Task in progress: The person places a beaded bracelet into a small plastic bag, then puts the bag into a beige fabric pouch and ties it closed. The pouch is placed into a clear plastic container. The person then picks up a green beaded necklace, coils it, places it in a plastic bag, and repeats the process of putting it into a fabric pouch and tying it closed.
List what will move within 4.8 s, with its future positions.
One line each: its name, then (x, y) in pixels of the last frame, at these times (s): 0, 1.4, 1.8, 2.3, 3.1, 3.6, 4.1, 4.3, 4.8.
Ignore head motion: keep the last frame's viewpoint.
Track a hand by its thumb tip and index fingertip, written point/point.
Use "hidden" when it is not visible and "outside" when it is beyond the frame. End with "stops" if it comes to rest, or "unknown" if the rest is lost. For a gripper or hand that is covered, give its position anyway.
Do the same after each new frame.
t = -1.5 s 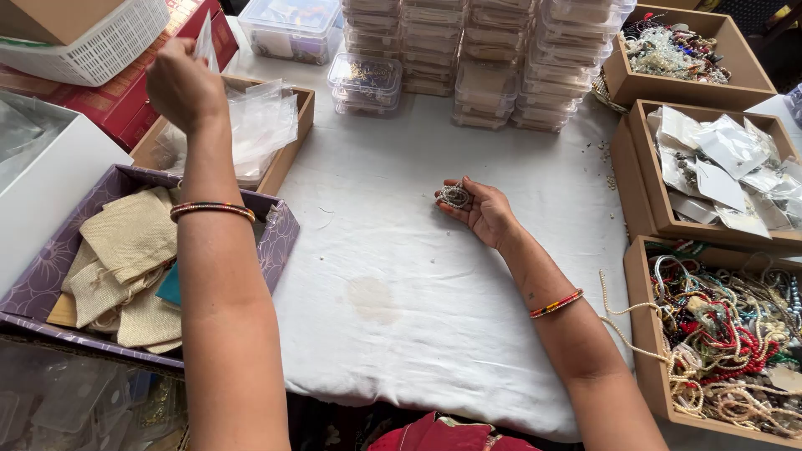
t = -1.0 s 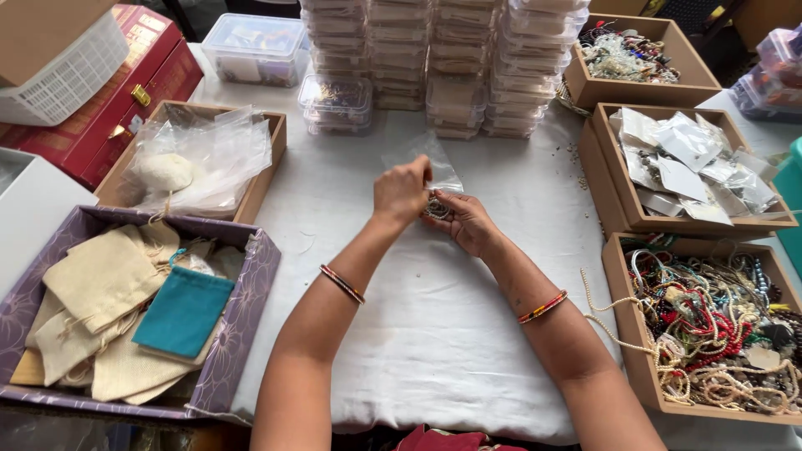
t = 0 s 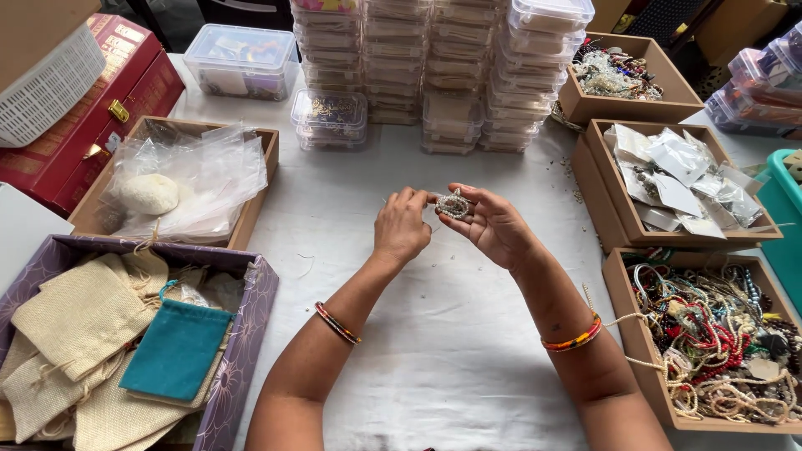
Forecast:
beaded bracelet: (454, 205) (361, 184) (356, 184) (363, 190) (376, 194) (420, 203) (410, 208) (407, 210) (398, 215)
small clear zip bag: hidden (352, 151) (347, 153) (355, 160) (372, 166) (436, 180) (429, 189) (437, 201) (427, 198)
left hand: (421, 227)/(432, 201) (356, 167)/(356, 168) (349, 167)/(350, 166) (356, 169)/(355, 167) (371, 176)/(373, 175) (415, 192)/(421, 190) (411, 191)/(415, 194) (422, 200)/(422, 200) (403, 194)/(407, 189)
right hand: (470, 187)/(451, 187) (380, 294)/(373, 260) (473, 214)/(493, 180) (475, 222)/(478, 188) (513, 168)/(525, 158) (445, 191)/(437, 188) (469, 182)/(469, 167) (459, 190)/(458, 187) (458, 182)/(456, 176)

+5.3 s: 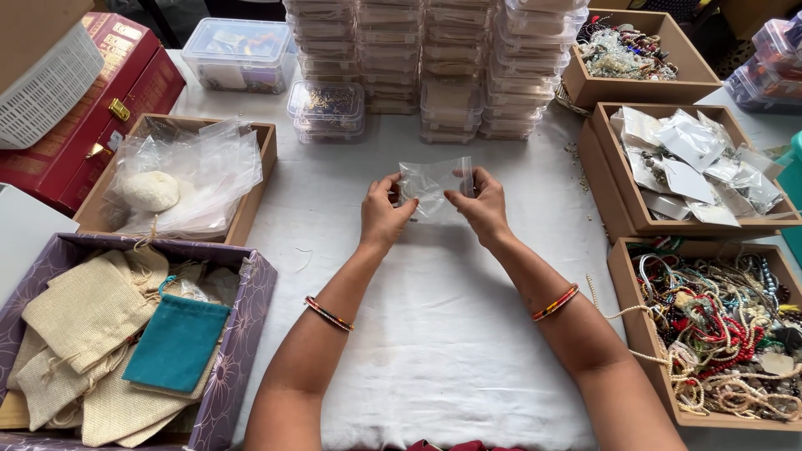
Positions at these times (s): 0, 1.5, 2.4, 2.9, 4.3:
left hand: (418, 200)/(405, 176) (430, 196)/(430, 197) (431, 202)/(427, 197) (410, 178)/(416, 186) (171, 72)/(178, 64)
right hand: (444, 193)/(452, 175) (449, 179)/(434, 184) (448, 179)/(431, 184) (438, 184)/(429, 185) (446, 186)/(444, 184)

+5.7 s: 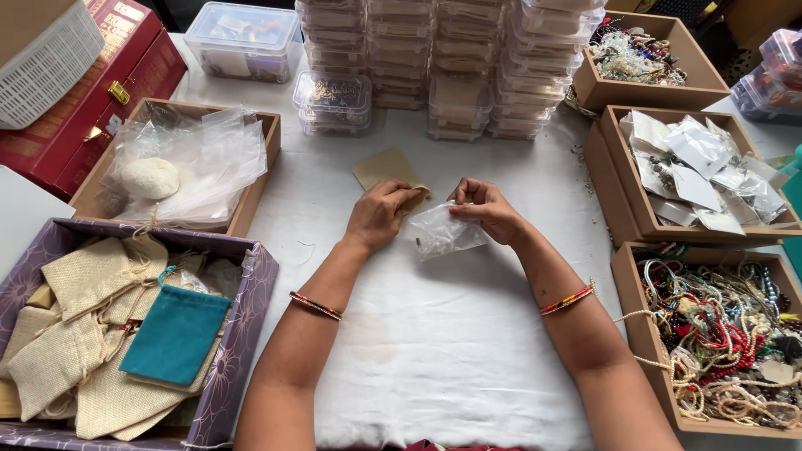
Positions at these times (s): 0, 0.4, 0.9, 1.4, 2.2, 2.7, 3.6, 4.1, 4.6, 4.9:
small clear zip bag: (446, 231) (447, 234) (441, 239) (429, 231) (425, 227) (415, 207) (418, 211) (414, 206) (412, 203) (408, 209)
left hand: (410, 206)/(419, 194) (403, 202)/(418, 184) (396, 207)/(421, 194) (404, 207)/(412, 195) (399, 202)/(415, 190) (393, 209)/(390, 190) (392, 203)/(387, 182) (391, 206)/(394, 180) (389, 208)/(392, 179) (400, 191)/(402, 178)
right hand: (455, 212)/(463, 203) (405, 262)/(408, 250) outside/(314, 445) (431, 222)/(441, 192) (414, 209)/(417, 206) (408, 195)/(421, 184) (411, 186)/(423, 179) (412, 193)/(420, 177) (415, 196)/(415, 170) (411, 191)/(417, 168)

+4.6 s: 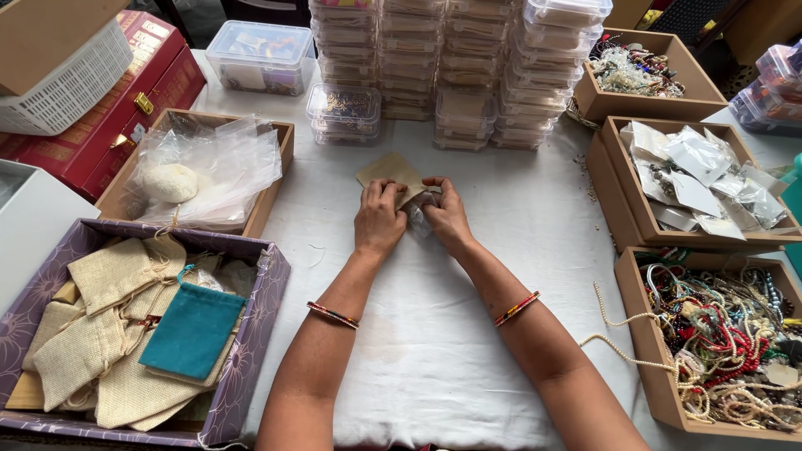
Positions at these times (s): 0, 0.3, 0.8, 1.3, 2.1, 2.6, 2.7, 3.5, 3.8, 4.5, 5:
beige fabric drawstring pouch: (392, 179) (390, 181) (396, 182) (396, 182) (398, 188) (399, 190) (400, 191) (402, 184) (411, 195) stops
left hand: (399, 217)/(402, 189) (410, 201)/(412, 189) (414, 210)/(421, 197) (409, 206)/(416, 194) (401, 207)/(401, 206) (403, 219)/(403, 209) (402, 213)/(403, 208) (402, 214)/(405, 210) (394, 212)/(392, 206) (394, 199)/(397, 204) (399, 209)/(401, 211)
right hand: (424, 206)/(424, 181) (420, 201)/(426, 179) (416, 215)/(427, 183) (422, 215)/(425, 188) (412, 219)/(413, 214) (426, 231)/(415, 207) (420, 222)/(415, 208) (415, 208)/(424, 200) (447, 232)/(439, 205) (449, 209)/(446, 208) (463, 226)/(454, 224)

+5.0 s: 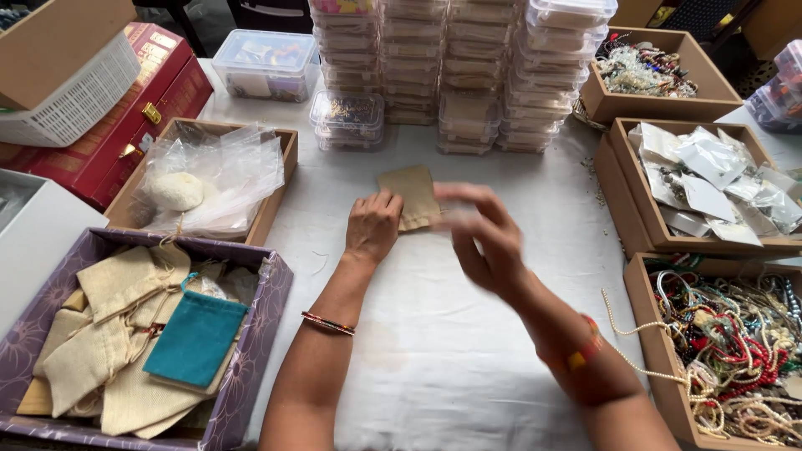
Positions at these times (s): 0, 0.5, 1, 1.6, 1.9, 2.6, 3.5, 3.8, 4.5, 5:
beige fabric drawstring pouch: (410, 198) (408, 195) (408, 193) (405, 191) (401, 192) (427, 204) (436, 222) stops
left hand: (394, 207)/(396, 209) (407, 211)/(409, 211) (409, 220)/(413, 216) (409, 222)/(415, 215) (414, 240)/(409, 215) (414, 224)/(422, 215) (428, 231)/(437, 215) (424, 219)/(431, 194) (425, 217)/(429, 203) (423, 214)/(438, 199)
right hand: (451, 224)/(438, 223) (533, 396)/(535, 399) (452, 199)/(447, 187) (426, 212)/(424, 205) (440, 238)/(419, 216) (437, 232)/(432, 222) (438, 238)/(432, 232) (441, 218)/(437, 208) (443, 221)/(444, 210) (445, 221)/(446, 208)

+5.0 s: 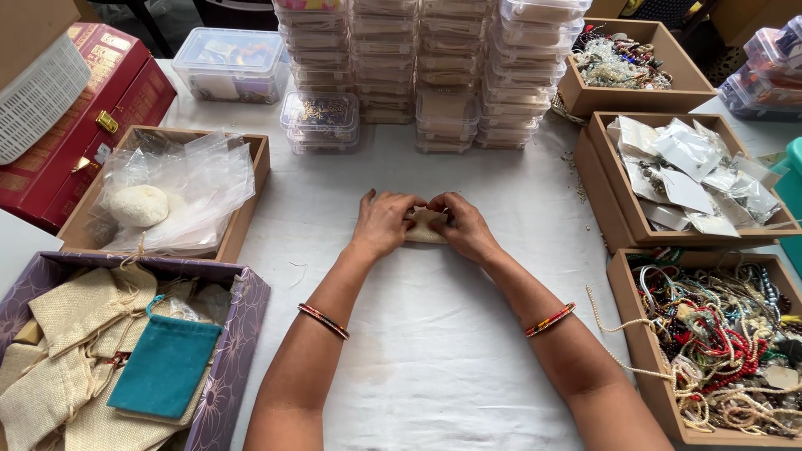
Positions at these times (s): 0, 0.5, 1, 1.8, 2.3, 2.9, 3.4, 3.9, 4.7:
beige fabric drawstring pouch: (425, 227) (420, 223) (424, 221) (436, 232) (438, 232) (429, 207) (436, 211) (428, 212) (414, 227)
left hand: (408, 220)/(422, 203) (410, 225)/(402, 215) (415, 209)/(410, 208) (416, 235)/(444, 217) (431, 234)/(443, 211) (419, 211)/(421, 189) (432, 212)/(432, 199) (417, 201)/(414, 201) (412, 197)/(411, 192)
right hand: (431, 226)/(431, 212) (431, 222)/(439, 212) (435, 206)/(442, 211) (450, 195)/(455, 195) (450, 201)/(443, 202) (419, 252)/(418, 205) (441, 208)/(443, 199) (447, 201)/(446, 202) (420, 208)/(415, 223)

